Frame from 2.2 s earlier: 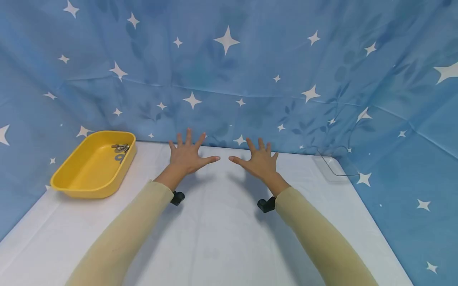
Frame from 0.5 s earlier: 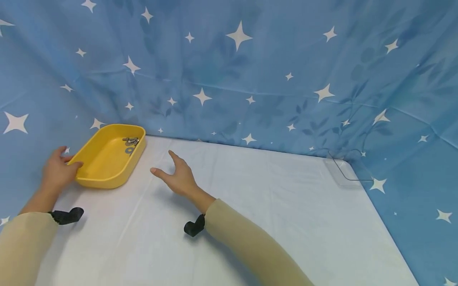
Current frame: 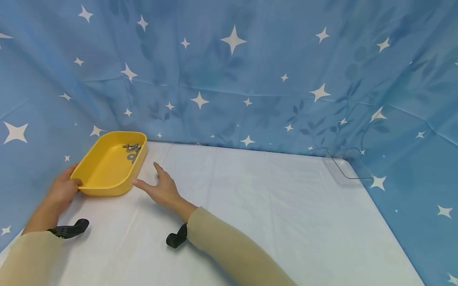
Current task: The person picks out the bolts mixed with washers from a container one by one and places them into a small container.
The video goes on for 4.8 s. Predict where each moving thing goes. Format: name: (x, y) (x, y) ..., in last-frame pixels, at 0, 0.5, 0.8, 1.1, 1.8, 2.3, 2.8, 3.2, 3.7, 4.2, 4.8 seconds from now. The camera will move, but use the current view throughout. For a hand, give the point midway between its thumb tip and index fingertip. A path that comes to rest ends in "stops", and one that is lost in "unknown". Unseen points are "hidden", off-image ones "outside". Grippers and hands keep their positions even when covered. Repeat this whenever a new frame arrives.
yellow plastic tray: (111, 164) (132, 166) (146, 167) (155, 168) (177, 169) (188, 167) (200, 168) (216, 167) (232, 166) (249, 166) (260, 166)
left hand: (82, 172) (103, 174) (118, 175) (128, 175) (153, 172) (168, 161) (182, 153) (198, 154) (214, 153) (231, 155) (242, 156)
right hand: (147, 171) (159, 168) (170, 168) (180, 169) (203, 167) (213, 167) (228, 167) (244, 165) (259, 165) (274, 162) (285, 163)

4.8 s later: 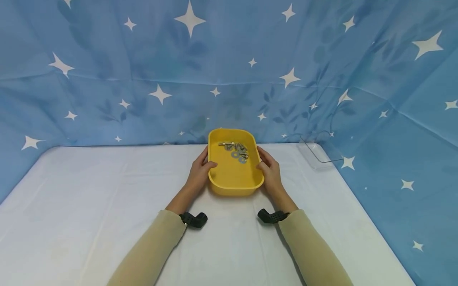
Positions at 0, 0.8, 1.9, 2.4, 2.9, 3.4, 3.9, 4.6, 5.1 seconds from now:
right hand: (261, 155) (261, 154) (260, 150) (261, 150) (263, 150) (264, 151) (266, 150) (257, 140) (241, 143)

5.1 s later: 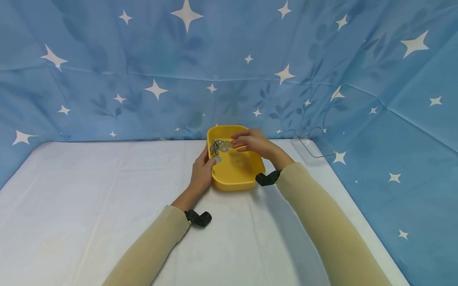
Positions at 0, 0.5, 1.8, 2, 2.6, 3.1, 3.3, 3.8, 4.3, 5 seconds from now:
silver bolt: hidden hidden hidden (217, 142) (220, 141) (223, 139) (226, 138) (240, 131) (264, 130) (295, 129)
right hand: (237, 139) (226, 146) (221, 145) (222, 144) (219, 145) (222, 142) (224, 140) (237, 134) (264, 133) (294, 131)

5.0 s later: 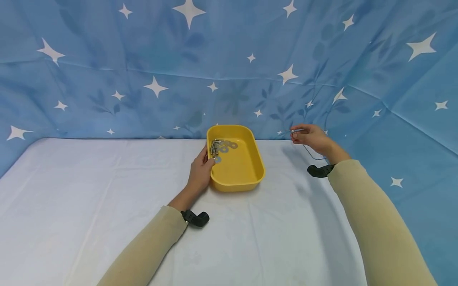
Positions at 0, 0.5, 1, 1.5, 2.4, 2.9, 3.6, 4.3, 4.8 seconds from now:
silver bolt: (296, 130) (307, 134) (308, 138) (299, 142) (299, 143) (300, 146) (295, 148) stops
small clear plastic container: (314, 149) (314, 149) (314, 149) (305, 150) stops
right hand: (296, 133) (306, 135) (307, 139) (301, 139) (298, 144) (299, 146) (296, 149) (299, 143) (282, 131)

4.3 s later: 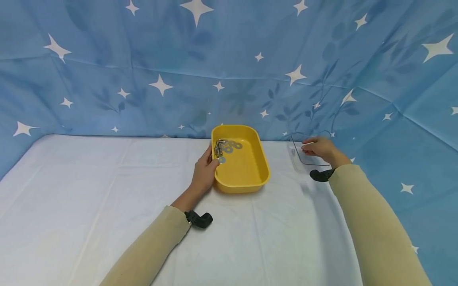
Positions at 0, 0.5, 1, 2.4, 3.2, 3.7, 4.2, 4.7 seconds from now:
right hand: (305, 145) (288, 132) (259, 135) (224, 146) (224, 150) (225, 151) (225, 148) (225, 145)

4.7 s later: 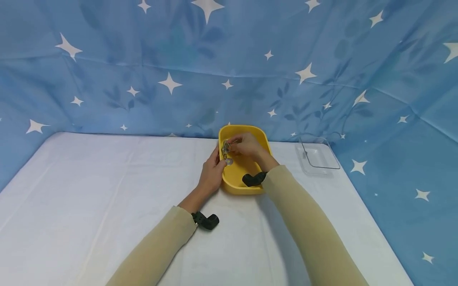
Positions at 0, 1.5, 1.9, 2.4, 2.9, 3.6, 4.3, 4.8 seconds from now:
silver bolt: (229, 146) (283, 130) (304, 138) (311, 144) (310, 148) (308, 150) stops
right hand: (232, 145) (284, 131) (305, 135) (313, 142) (312, 147) stops

